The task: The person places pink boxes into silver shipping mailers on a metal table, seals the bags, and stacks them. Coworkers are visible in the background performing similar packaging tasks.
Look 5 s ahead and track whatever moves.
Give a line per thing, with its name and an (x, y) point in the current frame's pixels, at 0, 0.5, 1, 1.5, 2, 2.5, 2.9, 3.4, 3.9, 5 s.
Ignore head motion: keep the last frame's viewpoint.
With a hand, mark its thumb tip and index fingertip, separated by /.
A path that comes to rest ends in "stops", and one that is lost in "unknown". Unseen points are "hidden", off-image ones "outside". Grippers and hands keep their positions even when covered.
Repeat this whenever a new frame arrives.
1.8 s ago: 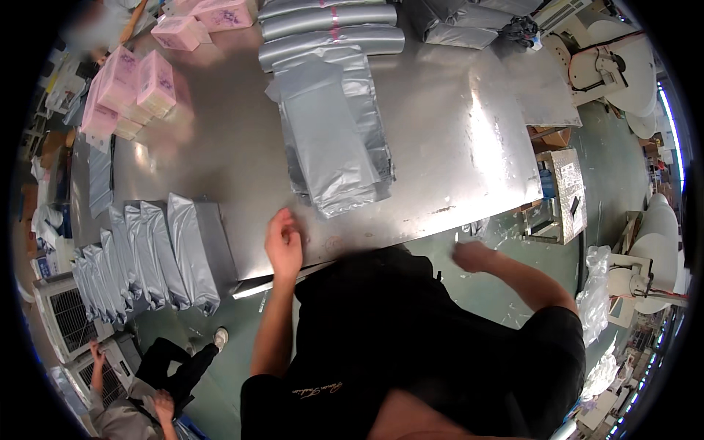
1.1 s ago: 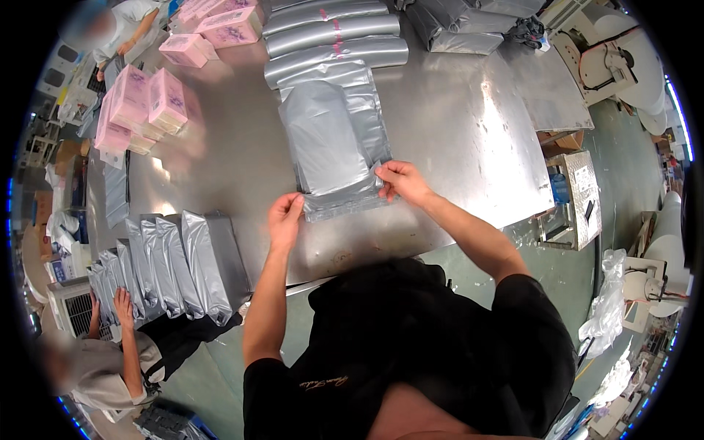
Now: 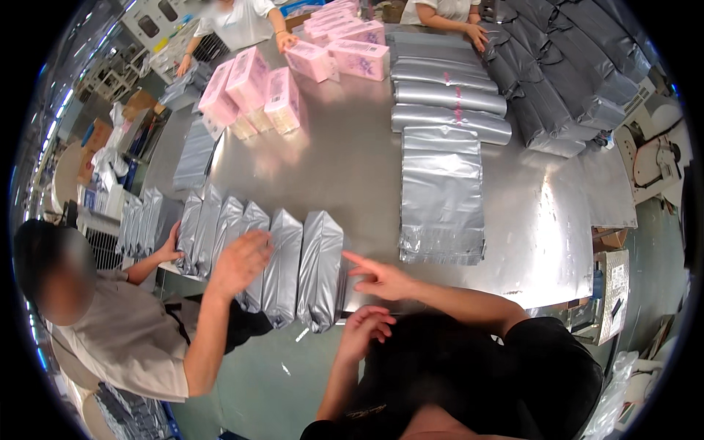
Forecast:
silver shipping mailer: (441, 206) (441, 206) (441, 206) (441, 206) (445, 200) (450, 182) (441, 194) (436, 198) stops
pink floral box: (282, 99) (288, 90) (298, 128) (465, 269) (437, 264) (437, 269) (437, 269) hidden hidden hidden
left hand: (375, 313)/(382, 308) (303, 114)/(284, 103) (306, 133)/(282, 124) (426, 272)/(420, 250) (404, 211)/(403, 208) (409, 223)/(410, 220) (405, 238)/(402, 228) (402, 263)/(399, 256) (407, 271)/(407, 267) (397, 236)/(396, 240)
right hand: (361, 285)/(350, 251) (470, 255)/(466, 251) (456, 245)/(452, 239) (480, 281)/(483, 252) (456, 271)/(464, 250) (470, 227)/(474, 221) (464, 242)/(466, 237) (465, 270)/(465, 265) (419, 265)/(421, 258) (468, 237)/(468, 243)

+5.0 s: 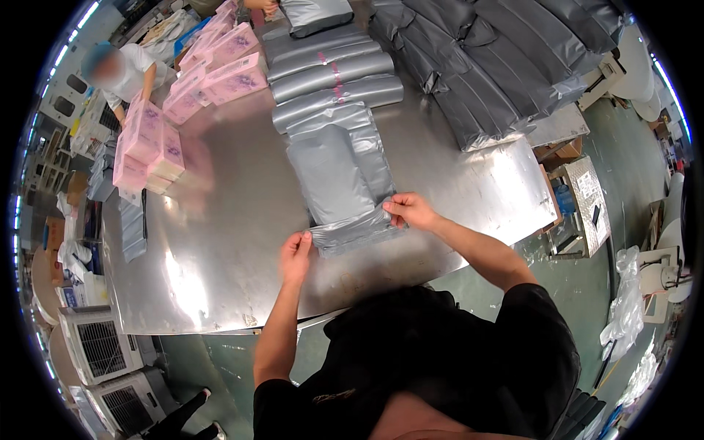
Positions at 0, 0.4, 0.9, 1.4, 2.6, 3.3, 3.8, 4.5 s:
silver shipping mailer: (336, 184) (333, 206) (205, 291) (201, 283) stops
pink floral box: (234, 79) (234, 79) (234, 79) (234, 79) (399, 239) (362, 253) (362, 253) hidden
left hand: (312, 235)/(314, 238) (305, 243)/(297, 226) (205, 321)/(184, 295) (214, 134)/(208, 109) (327, 254)/(334, 234) (317, 201)/(316, 198) (323, 224)/(315, 215) (341, 256)/(333, 250)
right hand: (384, 210)/(388, 215) (366, 234)/(364, 211) (267, 310)/(254, 295) (304, 263)/(304, 254) (412, 245)/(409, 223) (387, 204)/(386, 189) (379, 208)/(380, 199) (373, 274)/(368, 265)

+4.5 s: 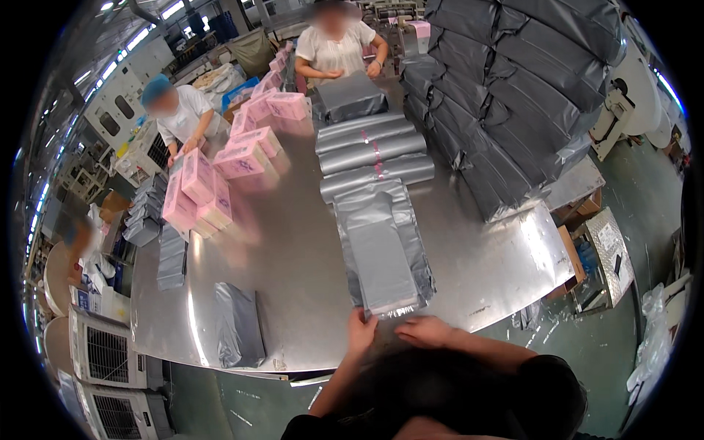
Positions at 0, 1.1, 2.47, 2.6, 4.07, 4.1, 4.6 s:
silver shipping mailer: (381, 256) (379, 262) (357, 280) (314, 299) (242, 330) stops
pink floral box: (198, 176) (198, 176) (198, 176) (198, 176) (331, 329) (337, 328) (403, 318)
left hand: (373, 317)/(366, 312) (354, 322)/(365, 309) (343, 317)/(352, 311) (321, 341)/(326, 333) (272, 270)/(288, 269) (290, 266)/(303, 268) (364, 279)/(365, 270)
right hand: (402, 333)/(399, 325) (468, 311)/(456, 303) (379, 291)/(376, 281) (326, 319)/(332, 300) (365, 349)/(346, 309) (374, 350)/(353, 313) (418, 328)/(422, 302)

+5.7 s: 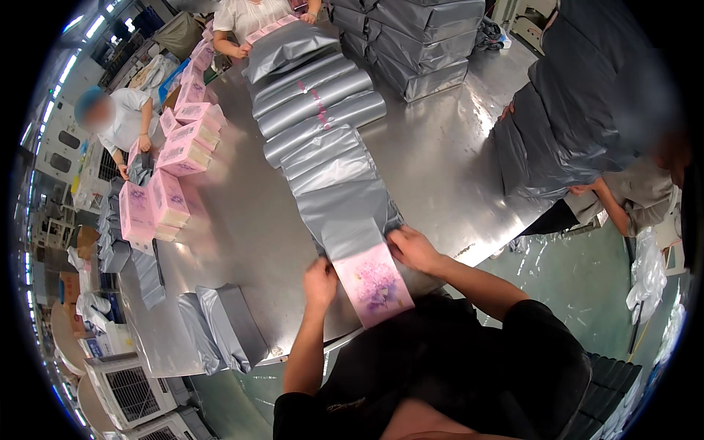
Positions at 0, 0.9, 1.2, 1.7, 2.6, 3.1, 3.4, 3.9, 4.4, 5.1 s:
silver shipping mailer: (348, 214) (338, 221) (337, 222) (339, 227) (327, 216) (254, 313) (238, 324) stops
pink floral box: (135, 211) (135, 211) (135, 211) (135, 211) (135, 211) (135, 211) (135, 211) (135, 220) (336, 261) (372, 273)
left hand: (336, 275)/(333, 271) (348, 290)/(348, 290) (347, 298)/(348, 292) (328, 304)/(334, 289) (321, 264)/(320, 255) (330, 341)/(338, 334) (172, 306)/(164, 300) (135, 227)/(121, 229) (284, 288)/(281, 261) (332, 242)/(330, 235)
right hand: (396, 253)/(395, 247) (355, 284)/(350, 277) (352, 296)/(346, 290) (486, 274)/(474, 268) (371, 231)/(368, 215) (280, 335)/(277, 297) (282, 315)/(280, 302) (333, 285)/(328, 276) (376, 226)/(339, 253) (388, 283)/(386, 247)

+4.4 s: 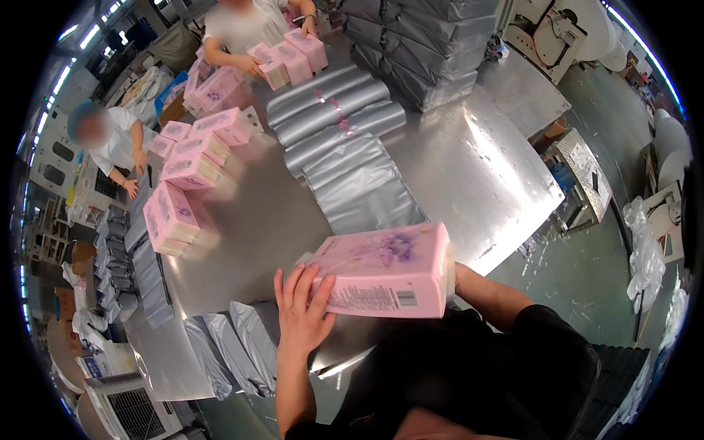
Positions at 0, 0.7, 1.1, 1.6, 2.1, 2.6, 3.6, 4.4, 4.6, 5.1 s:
silver shipping mailer: (368, 198) (372, 206) (370, 200) (368, 208) (373, 215) (373, 220) (376, 226) (346, 282) (290, 330) (277, 339)
pink floral box: (380, 271) (405, 280) (397, 279) (397, 279) hidden hidden hidden hidden hidden hidden
left hand: (328, 302)/(330, 274) (358, 254)/(356, 246) (345, 241)/(344, 237) (357, 255)/(346, 248) (369, 291)/(363, 285) (381, 294)/(378, 290) (370, 294)/(371, 287) (351, 325)/(354, 314) (366, 358)/(373, 351) (179, 249)/(172, 244)
right hand: (417, 233)/(380, 262) (427, 288)/(418, 254) (412, 227)/(409, 215) (407, 235)/(405, 226) (433, 259)/(433, 253) (392, 284)/(387, 279) (439, 253)/(432, 250) (380, 298)/(362, 255) (322, 350)/(297, 305) (377, 290)/(370, 282)

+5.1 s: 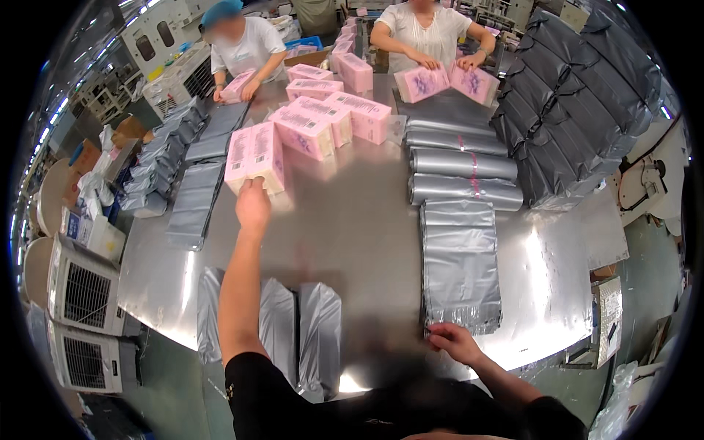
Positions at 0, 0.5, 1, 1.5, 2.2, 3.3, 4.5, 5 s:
silver shipping mailer: (460, 273) (460, 273) (460, 273) (460, 273) (466, 264) (457, 339) (463, 293) (463, 282)
pink floral box: (265, 157) (270, 157) (269, 160) (396, 287) (459, 342) (437, 378) hidden hidden
left hand: (264, 194)/(260, 185) (264, 180)/(258, 173) (265, 174)/(260, 169) (357, 274)/(346, 246) (432, 302)/(437, 291) (418, 365)/(415, 356) (419, 354)/(431, 344) (419, 334)/(420, 333)
right hand: (433, 341)/(429, 331) (448, 341)/(445, 333) (460, 347)/(458, 341) (465, 323)/(424, 327) (483, 363)/(481, 333) (477, 361)/(478, 355) (513, 383)/(510, 375) (490, 322)/(487, 321)

